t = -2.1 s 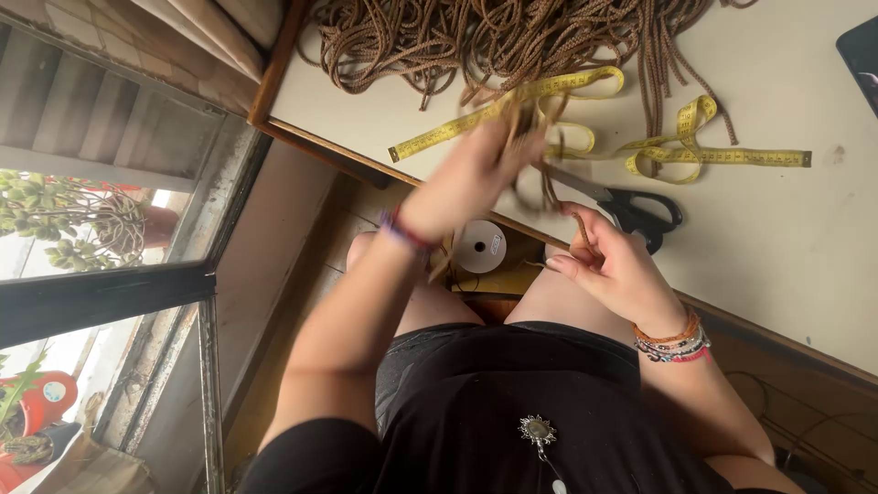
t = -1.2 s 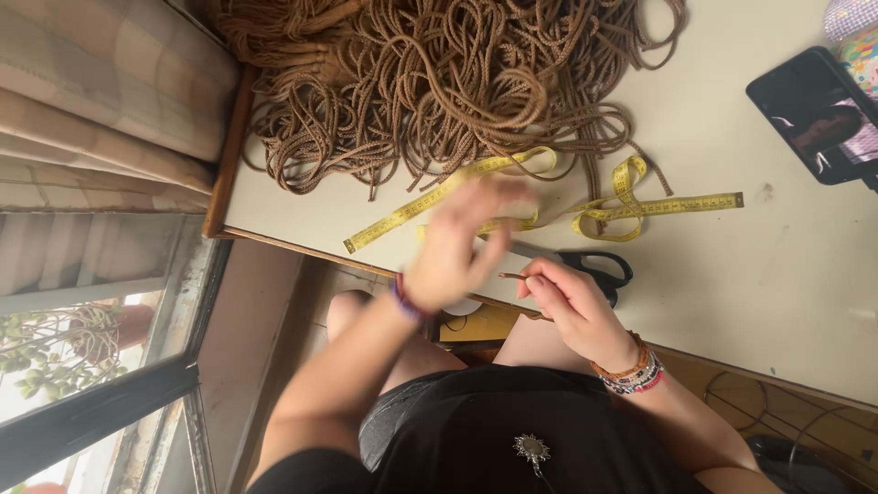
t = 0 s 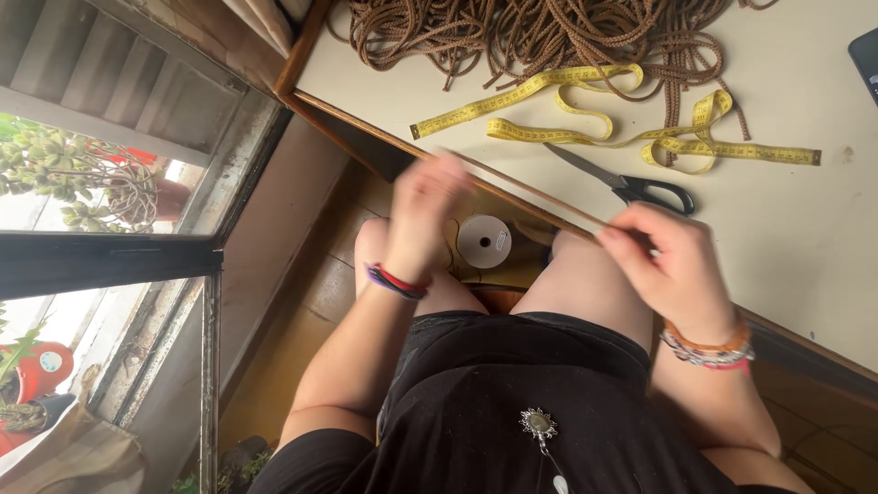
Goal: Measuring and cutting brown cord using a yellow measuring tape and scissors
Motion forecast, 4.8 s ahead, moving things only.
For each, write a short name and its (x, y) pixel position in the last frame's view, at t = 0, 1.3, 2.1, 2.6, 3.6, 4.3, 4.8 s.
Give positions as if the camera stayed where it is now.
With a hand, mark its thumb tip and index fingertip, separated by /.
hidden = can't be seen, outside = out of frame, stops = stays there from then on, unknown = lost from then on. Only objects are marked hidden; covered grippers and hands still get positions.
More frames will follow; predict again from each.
length of brown cord: (535, 192) (482, 179) (485, 165) (500, 176) (499, 146) (542, 181) (514, 165)
left hand: (460, 169)/(468, 186) (455, 163)/(489, 188) (516, 186)/(524, 157) (507, 182)/(534, 206) (481, 150)/(512, 166) (531, 183)/(544, 224) (485, 166)/(506, 204)
right hand: (605, 230)/(610, 243) (509, 253)/(509, 264) (561, 231)/(552, 253) (510, 260)/(507, 274) (487, 259)/(487, 271) (548, 236)/(543, 217) (493, 243)/(495, 239)

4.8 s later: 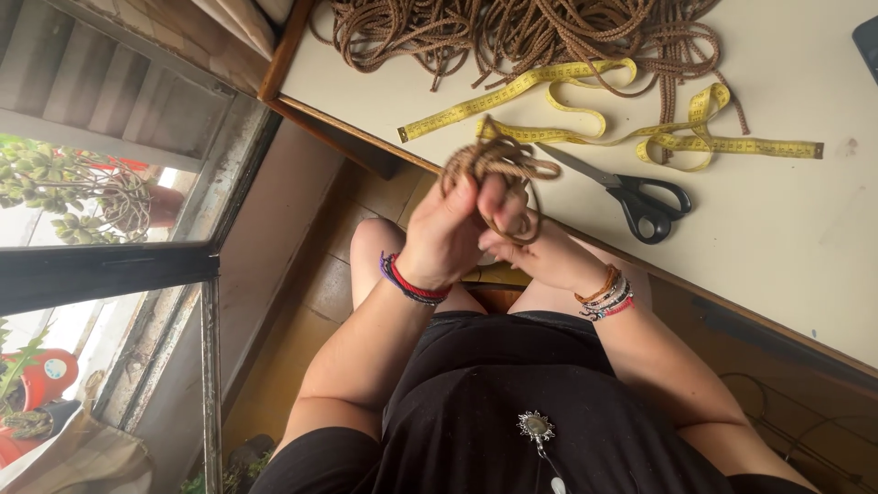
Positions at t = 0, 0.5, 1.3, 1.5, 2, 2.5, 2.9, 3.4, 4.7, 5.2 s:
black-handled scissors: (621, 187) (621, 187) (612, 180) (661, 200) (708, 224) stops
yellow measuring tape: (601, 123) (601, 123) (601, 123) (601, 123) (601, 123) (594, 118) (603, 134) (574, 134) (592, 152) (622, 140)
length of brown cord: (502, 167) (487, 187) (532, 169) (536, 173) (568, 195) (561, 188) (565, 199) (560, 179) (572, 145) (612, 120)
left hand: (467, 176)/(491, 213) (499, 217)/(466, 210) (526, 185)/(542, 201) (531, 189)/(546, 204) (518, 192)/(520, 180) (451, 142)/(440, 135) (566, 210)/(565, 189) (545, 185)/(542, 158) (458, 126)/(438, 68) (575, 105)/(560, 105)
right hand: (486, 244)/(488, 239) (553, 226)/(551, 201) (604, 192)/(601, 169) (659, 218)/(656, 191) (585, 173)/(563, 195) (573, 185)/(559, 194) (582, 197)/(570, 200) (579, 178)/(576, 192) (652, 159)/(645, 158) (665, 137)/(655, 130)

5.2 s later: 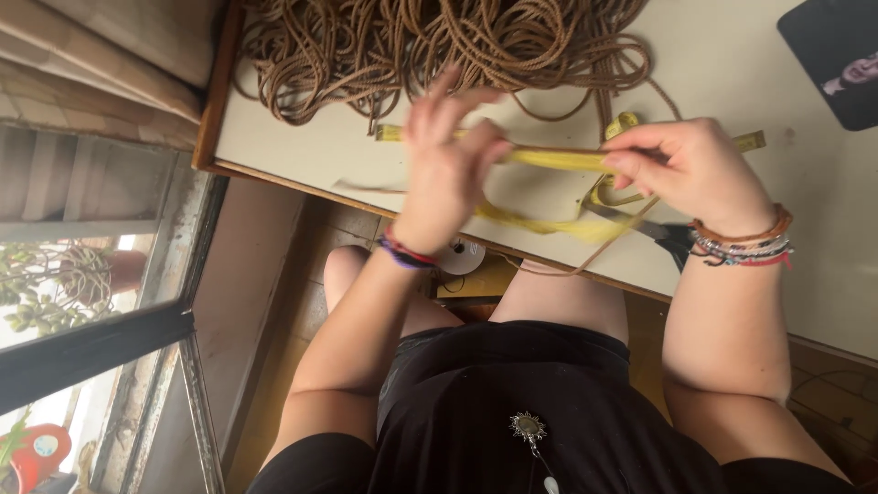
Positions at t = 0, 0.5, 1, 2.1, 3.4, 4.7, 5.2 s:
yellow measuring tape: (569, 167) (607, 138) (587, 141) (575, 135) (573, 155) (578, 112) (538, 141)
length of brown cord: (556, 151) (568, 121) (590, 125) (592, 121) (592, 141) (609, 121) (614, 138)
left hand: (515, 144)/(500, 145) (405, 101)/(402, 101) (555, 128)/(554, 123) (531, 119)/(527, 120) (549, 141)/(555, 133) (574, 141)/(564, 96) (612, 146)/(608, 151)
right hand: (611, 161)/(601, 153) (665, 130)/(659, 135) (642, 139)/(627, 127) (657, 127)/(647, 128) (641, 147)/(631, 148) (641, 110)/(637, 106) (631, 136)/(627, 133)

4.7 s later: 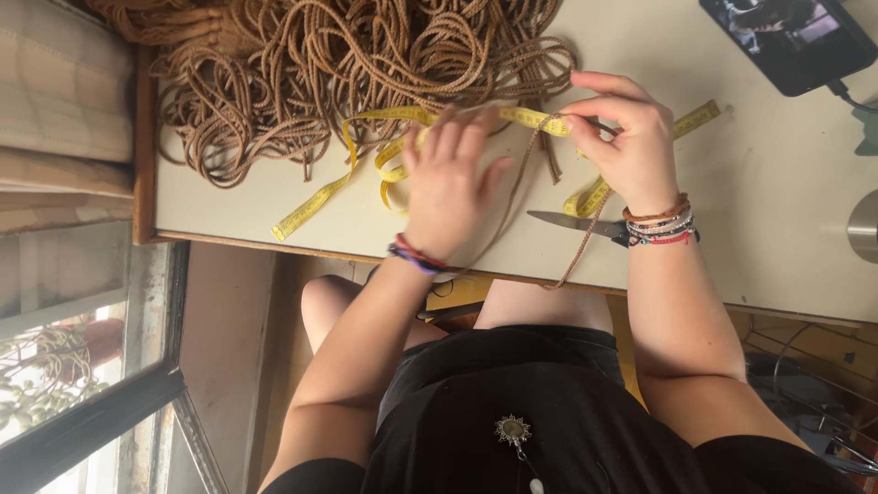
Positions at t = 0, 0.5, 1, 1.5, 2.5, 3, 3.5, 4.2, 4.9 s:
black-handled scissors: (615, 231) (615, 231) (640, 237) (619, 253) (468, 321) (534, 222) (523, 242) stops
yellow measuring tape: (514, 119) (477, 157) stops
length of brown cord: (542, 129) (545, 151) (568, 239) (557, 259) (426, 308) (421, 276) (452, 290) (447, 284) (427, 291)
left hand: (509, 156)/(490, 113) (543, 161)/(543, 163) (554, 233)/(559, 235) (544, 250)/(547, 271) (422, 311)/(428, 323) (415, 279)/(433, 283) (443, 309)/(453, 299) (441, 283)/(437, 271) (328, 262)/(283, 244)
right hand: (572, 114)/(567, 111) (561, 147)/(558, 143) (631, 218)/(623, 202) (640, 279)/(636, 230) (471, 365)/(457, 318) (565, 247)/(536, 206) (481, 271)/(473, 289) (456, 297)/(465, 326) (513, 311)/(515, 325)

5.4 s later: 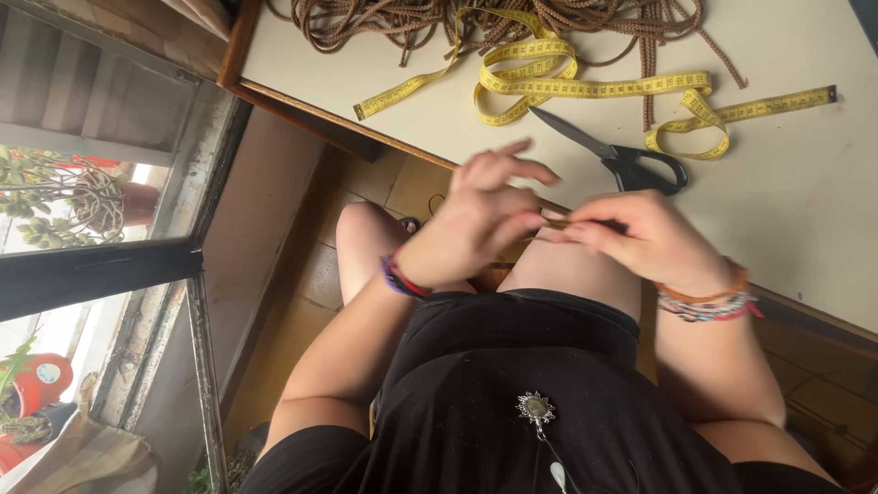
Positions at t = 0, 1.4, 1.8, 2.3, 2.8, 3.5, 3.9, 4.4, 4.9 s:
black-handled scissors: (616, 159) (616, 159) (616, 159) (616, 159) (616, 159) (622, 148) (609, 182) (556, 230) (540, 212)
length of brown cord: (556, 224) (551, 222) (526, 211) (517, 205) (543, 222) (554, 202) (519, 179) (476, 161) (506, 185)
left hand: (548, 225)/(532, 228) (525, 231)/(545, 218) (479, 214)/(470, 155) (434, 203)/(422, 224) (535, 235)/(516, 241) (555, 215)/(537, 235) (498, 183)/(500, 226) (460, 178)/(476, 210) (497, 203)/(499, 234)
right hand: (570, 230)/(564, 241) (574, 226)/(561, 241) (588, 224)/(577, 237) (601, 217)/(589, 232) (563, 223)/(567, 244) (620, 184)/(622, 155) (634, 224)/(636, 166) (573, 226)/(533, 249) (560, 284)/(523, 226)

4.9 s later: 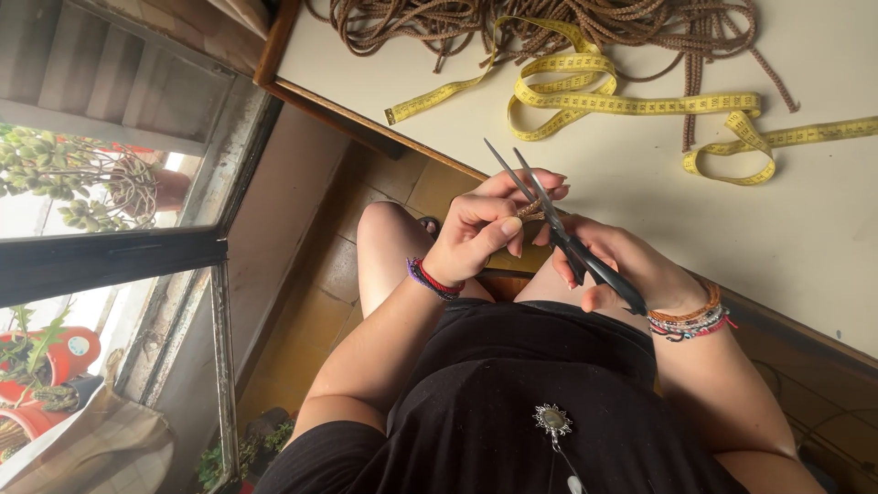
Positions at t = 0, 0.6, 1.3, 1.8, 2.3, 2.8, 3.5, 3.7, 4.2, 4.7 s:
black-handled scissors: (564, 237) (612, 199) (650, 173) stops
length of brown cord: (531, 209) (519, 188) (540, 188) (556, 186) (550, 173) (545, 211) (551, 205) (548, 225) (541, 209) (508, 232)
left hand: (521, 226)/(519, 257) (512, 201)/(524, 227) (528, 191)/(550, 218) (552, 191)/(578, 189) (549, 172)/(570, 173) (470, 143)/(410, 92) (445, 174)/(454, 173) (503, 222)/(483, 151) (449, 187)/(451, 189) (523, 267)/(517, 223)
right hand: (579, 312)/(544, 247) (601, 247)/(618, 182) (616, 189)/(599, 230) (565, 206)/(554, 233) (551, 197)/(534, 206) (595, 243)/(607, 265) (654, 236)/(664, 262) (617, 248)/(618, 263) (642, 240)/(649, 265) (526, 231)/(516, 239)

